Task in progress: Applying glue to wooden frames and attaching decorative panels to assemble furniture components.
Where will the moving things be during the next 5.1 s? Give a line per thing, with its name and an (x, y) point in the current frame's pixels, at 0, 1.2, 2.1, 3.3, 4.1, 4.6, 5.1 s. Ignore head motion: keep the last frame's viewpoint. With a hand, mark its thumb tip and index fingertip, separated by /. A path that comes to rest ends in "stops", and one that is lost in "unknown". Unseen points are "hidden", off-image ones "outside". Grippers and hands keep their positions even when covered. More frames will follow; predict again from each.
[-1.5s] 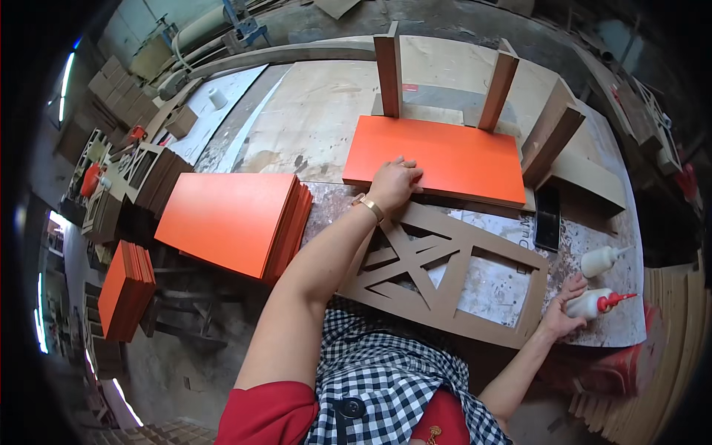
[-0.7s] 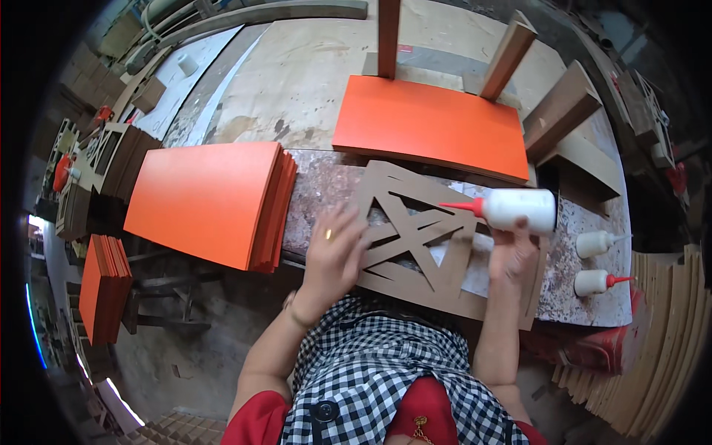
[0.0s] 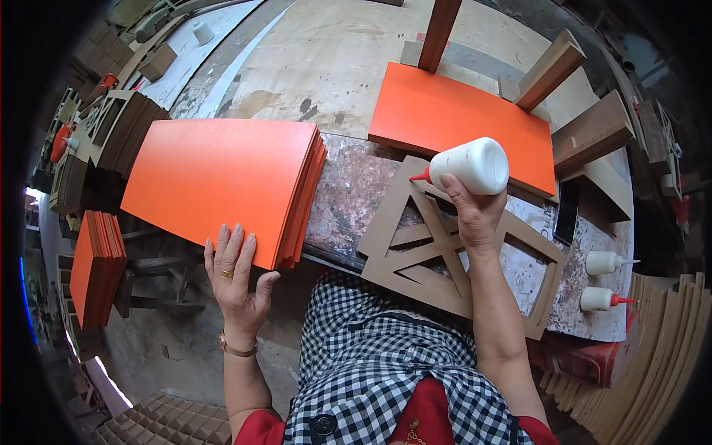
large white glue bottle with red nozzle: (467, 167) (595, 277) (578, 342) (519, 295) (450, 199) (476, 148) (511, 208)
left hand: (278, 269)/(257, 236) (248, 259)/(239, 233) (242, 252)/(235, 227) (263, 257)/(252, 233) (280, 264)/(258, 237) unknown
right hand: (445, 181)/(479, 155) (591, 278)/(606, 273) (575, 348)/(592, 336) (512, 312)/(531, 273) (441, 214)/(448, 184) (470, 155)/(474, 140) (505, 219)/(513, 192)

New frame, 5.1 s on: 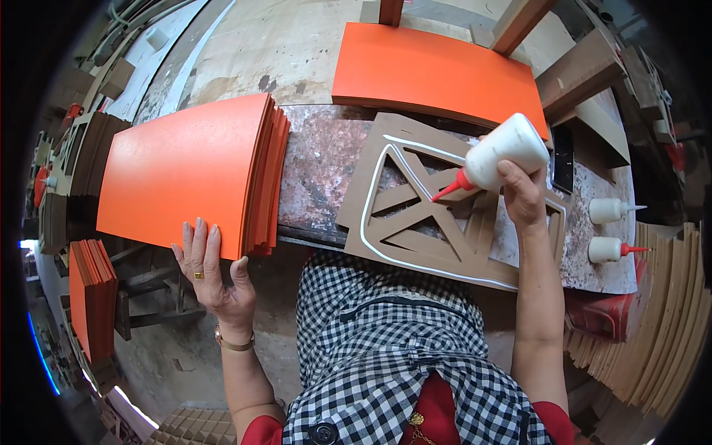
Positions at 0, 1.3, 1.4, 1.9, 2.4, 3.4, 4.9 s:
large white glue bottle with red nozzle: (503, 155) (529, 148) (510, 150) (396, 187) (604, 241) (600, 261) (596, 254)
left hand: (244, 253)/(220, 227) (237, 256)/(215, 229) (237, 256)/(214, 230) (233, 251)/(213, 228) (317, 276)/(312, 253) (362, 277)/(375, 257) (481, 285)/(489, 278)
right hand: (498, 167)/(502, 136) (528, 151)/(528, 136) (508, 157)/(507, 138) (392, 204)/(393, 170) (611, 244)/(601, 227) (598, 264)/(611, 251) (604, 319)/(597, 292)

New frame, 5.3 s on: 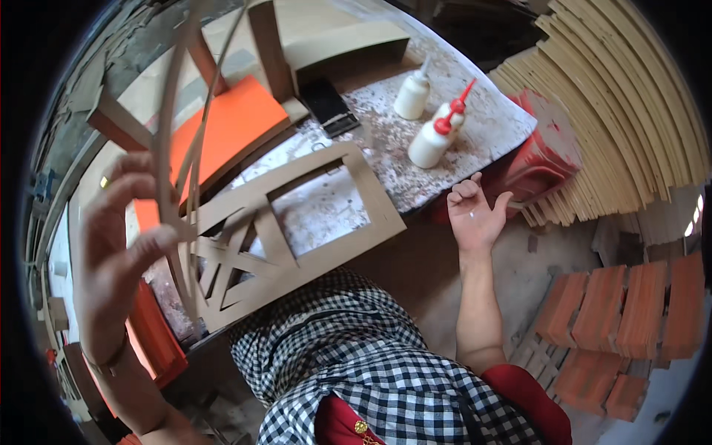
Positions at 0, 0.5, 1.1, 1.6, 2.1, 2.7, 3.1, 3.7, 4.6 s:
wooden frame with X lattice: (184, 150) (123, 127) (186, 157) (193, 145) (201, 152) (206, 155) (207, 155) (212, 149) (191, 145)
orange rectangular panel: (142, 350) (142, 350) (142, 350) (142, 350) (142, 350) (142, 350) (142, 350) (142, 350) (153, 366)
left hand: (189, 249)/(177, 209) (94, 226)/(94, 181) (47, 296)/(53, 253) (109, 211)/(113, 202) (132, 213)/(135, 207) (141, 205)/(138, 202) (144, 209)/(142, 201) (112, 203)/(110, 191) (112, 399)/(110, 399)
right hand: (515, 193)/(484, 177) (211, 207)/(202, 148) (222, 121)/(210, 111) (229, 112)/(230, 111) (236, 119)/(236, 115) (234, 126)/(243, 102) (234, 122)/(245, 102) (229, 114)/(236, 93) (190, 149)/(196, 128)

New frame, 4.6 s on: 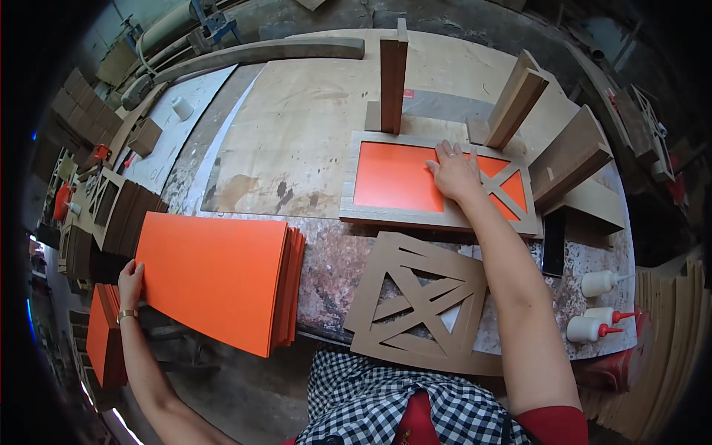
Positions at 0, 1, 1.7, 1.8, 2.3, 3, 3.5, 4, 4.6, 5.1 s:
large white glue bottle with red nozzle: (584, 329) (584, 329) (584, 329) (584, 329) (584, 329) (584, 329) (584, 329) (584, 329) (578, 314) (502, 266)
orange rectangular panel: (209, 276) (224, 268) (287, 225) (352, 203) (450, 181) (446, 186) (443, 188) (456, 190) stops
left hand: (140, 264)/(135, 259) (147, 253)/(143, 254) (151, 224)/(160, 206) (201, 204)/(208, 185) (357, 172)/(347, 153) (406, 191)/(398, 153) (466, 218)/(455, 175) (460, 207)/(448, 165) (453, 203)/(443, 162) (462, 211)/(460, 171)
right hand: (430, 165)/(443, 149) (401, 157)/(408, 143) (417, 258)/(430, 231) (469, 228)/(478, 215) (524, 203)/(533, 201) (487, 201)/(504, 192) (502, 204)/(510, 196) (587, 343)/(573, 301) (586, 322)/(578, 303) (497, 272)/(514, 246)

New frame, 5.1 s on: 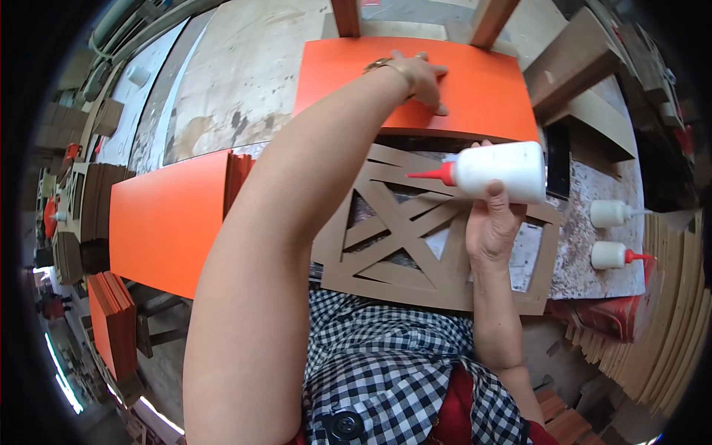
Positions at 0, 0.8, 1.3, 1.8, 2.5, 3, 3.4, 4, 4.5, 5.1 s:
large white glue bottle with red nozzle: (495, 172) (434, 153) (553, 202) (607, 242) (602, 282) (587, 317) (547, 303) (406, 263) (338, 196) (391, 144)
left hand: (443, 114)/(438, 72) (443, 115)/(441, 72) (431, 110)/(432, 68) (421, 109)/(425, 67) (418, 103)/(425, 64) (420, 99)/(425, 61) (433, 104)/(424, 75) (444, 112)/(424, 75) (444, 126)/(428, 107) (445, 114)/(432, 68)
right hand: (490, 180)/(510, 151) (411, 170)/(444, 143) (532, 204)/(552, 189) (596, 237)/(608, 232) (595, 283)/(609, 271) (582, 323)/(597, 298) (539, 314)/(556, 275) (407, 291)/(424, 226) (368, 218)/(390, 165) (416, 160)/(432, 129)

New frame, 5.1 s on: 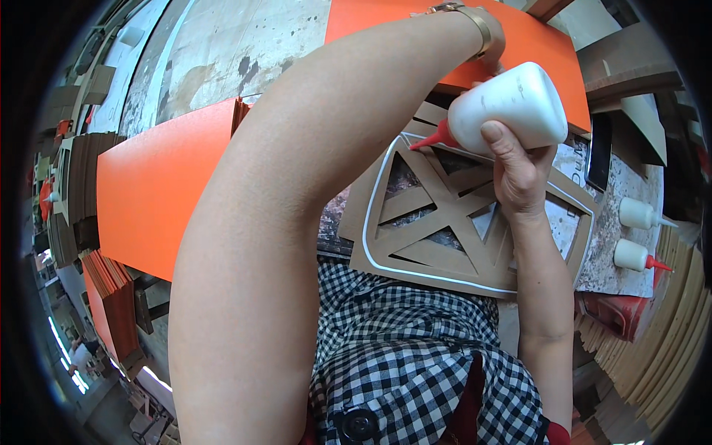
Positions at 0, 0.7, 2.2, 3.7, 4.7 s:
large white glue bottle with red nozzle: (504, 111) (571, 259) (486, 210) (622, 268) (622, 268)
wooden frame with X lattice: (489, 222) (489, 222) (489, 222) (670, 280) (452, 34)
left hand: (496, 79)/(482, 28) (492, 78)/(481, 47) (493, 74)/(483, 42) unknown
right hand: (485, 129)/(503, 96) (545, 278)/(569, 213) (449, 229)/(465, 178) (569, 262)/(588, 209) (534, 55)/(527, 47)

